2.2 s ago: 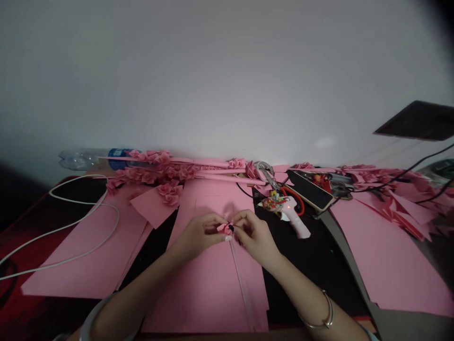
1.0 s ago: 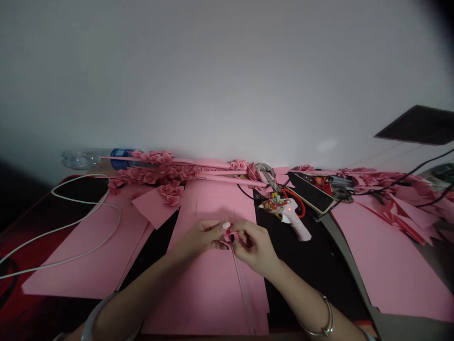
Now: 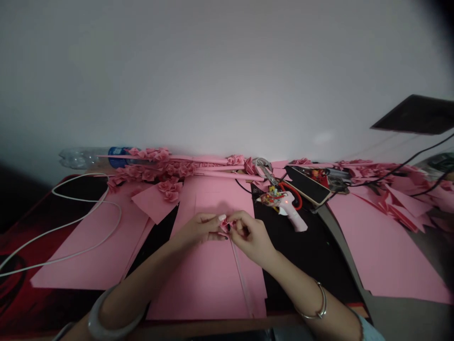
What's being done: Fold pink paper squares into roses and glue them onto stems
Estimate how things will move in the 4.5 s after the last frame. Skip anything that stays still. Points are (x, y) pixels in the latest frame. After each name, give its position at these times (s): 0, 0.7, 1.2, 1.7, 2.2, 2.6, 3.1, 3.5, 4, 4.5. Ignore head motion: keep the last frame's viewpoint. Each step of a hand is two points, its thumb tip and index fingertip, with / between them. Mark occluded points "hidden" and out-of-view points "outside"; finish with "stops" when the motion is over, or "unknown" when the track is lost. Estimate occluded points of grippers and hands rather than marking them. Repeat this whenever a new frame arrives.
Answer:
left hand: (228, 216)/(228, 227) (227, 217)/(224, 232) (229, 216)/(220, 231) (228, 218)/(225, 232) (227, 220)/(218, 237) (226, 217)/(221, 227) (226, 215)/(220, 228) (227, 220)/(228, 230) (229, 220)/(228, 221) (230, 223)/(226, 220)
right hand: (233, 228)/(228, 225) (230, 233)/(226, 232) (230, 235)/(224, 232) (231, 231)/(225, 230) (230, 238)/(223, 238) (229, 233)/(222, 228) (230, 229)/(225, 223) (234, 228)/(227, 223) (232, 236)/(224, 235) (232, 231)/(224, 224)

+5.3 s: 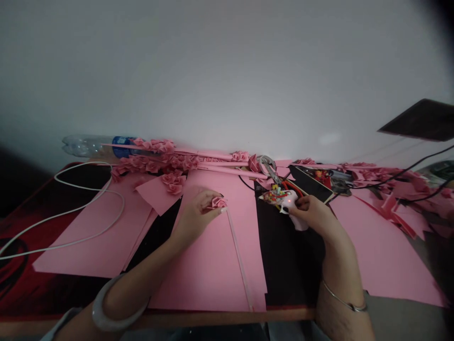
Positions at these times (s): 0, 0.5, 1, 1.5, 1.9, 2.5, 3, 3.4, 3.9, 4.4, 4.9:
pale pink hot glue gun: (287, 201) (284, 193) (265, 207) (256, 208) (257, 208) (257, 208) (257, 207) (257, 207) (257, 207) (258, 208) (270, 199)
right hand: (288, 209)/(297, 207) (279, 204)/(281, 195) (255, 218)/(249, 208) (248, 218)/(243, 211) (250, 217)/(245, 210) (250, 218)/(247, 212) (251, 217)/(246, 211) (251, 217)/(248, 214) (252, 217)/(251, 218) (253, 216)/(249, 209) (260, 206)/(266, 218)

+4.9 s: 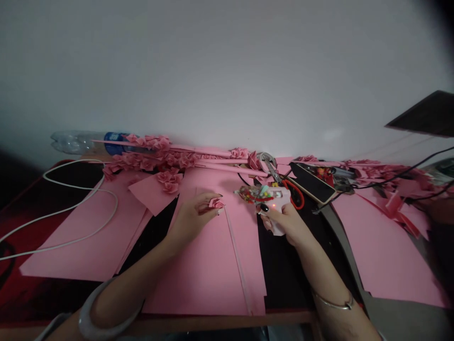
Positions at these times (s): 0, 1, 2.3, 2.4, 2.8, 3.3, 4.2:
small pink paper rose: (216, 204) (216, 204) (217, 204) (217, 205) (217, 205) (220, 208) (228, 224)
pale pink hot glue gun: (270, 199) (277, 192) (278, 186) (278, 186) (269, 190) (268, 193) (273, 196)
left hand: (221, 210)/(220, 199) (222, 211)/(221, 199) (223, 211)/(222, 199) (223, 211)/(222, 199) (223, 211)/(222, 200) (225, 216)/(226, 204) (233, 235)/(236, 221)
right hand: (259, 206)/(265, 218) (266, 201)/(263, 199) (279, 201)/(284, 185) (280, 200)/(284, 183) (276, 202)/(276, 188) (271, 201)/(281, 179) (238, 228)/(232, 224)

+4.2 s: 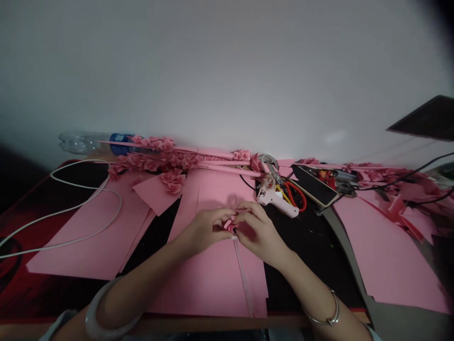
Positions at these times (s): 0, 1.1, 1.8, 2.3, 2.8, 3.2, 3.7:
small pink paper rose: (231, 225) (242, 214) (231, 215) (222, 209) (226, 210) stops
left hand: (236, 236)/(239, 222) (224, 206)/(229, 207) (222, 203)/(225, 204) (226, 193)/(227, 206) unknown
right hand: (240, 229)/(234, 226) (248, 216)/(245, 214) (238, 217)/(234, 215) (233, 209)/(227, 209) (236, 210)/(231, 212) stops

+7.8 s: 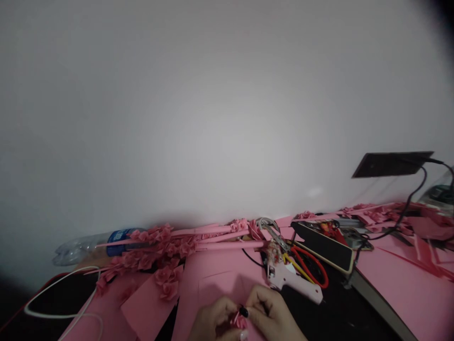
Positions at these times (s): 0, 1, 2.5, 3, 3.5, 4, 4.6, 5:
small pink paper rose: (238, 321) (235, 314) (236, 311) (238, 319) (236, 319) (235, 317) (234, 308) (233, 303)
left hand: (240, 336)/(235, 329) (233, 323)/(239, 318) (240, 321)/(241, 307) (236, 326)/(239, 326) (234, 322)/(238, 323) (233, 318)/(237, 320) (238, 317)/(238, 308) (236, 305)/(235, 298)
right hand: (243, 308)/(255, 318) (237, 303)/(250, 308) (237, 311)/(246, 308) (238, 305)/(254, 313) (239, 303)/(253, 310) (237, 304)/(254, 308) (242, 286)/(255, 302) (248, 280)/(256, 298)

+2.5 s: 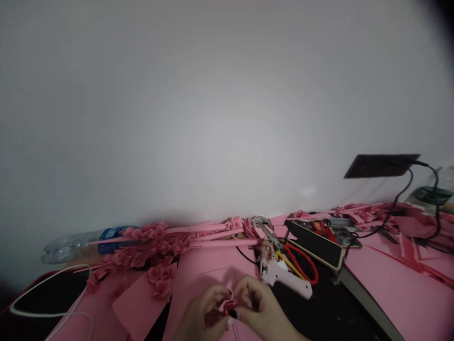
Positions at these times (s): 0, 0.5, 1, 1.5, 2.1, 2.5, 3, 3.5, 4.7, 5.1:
left hand: (231, 317)/(233, 304) (228, 322)/(230, 322) (226, 318)/(230, 319) (226, 314)/(229, 316) (231, 313)/(230, 304) (228, 301)/(228, 295) (228, 311)/(232, 291) (226, 326)/(232, 319) (224, 322)/(231, 311) (224, 325)/(232, 309)
right hand: (229, 307)/(238, 304) (230, 301)/(246, 309) (231, 299)/(245, 306) (229, 300)/(246, 304) (235, 282)/(247, 299) (240, 276)/(248, 295) (234, 292)/(241, 298) (231, 306)/(240, 311) (228, 305)/(246, 304) (228, 314)/(244, 308)

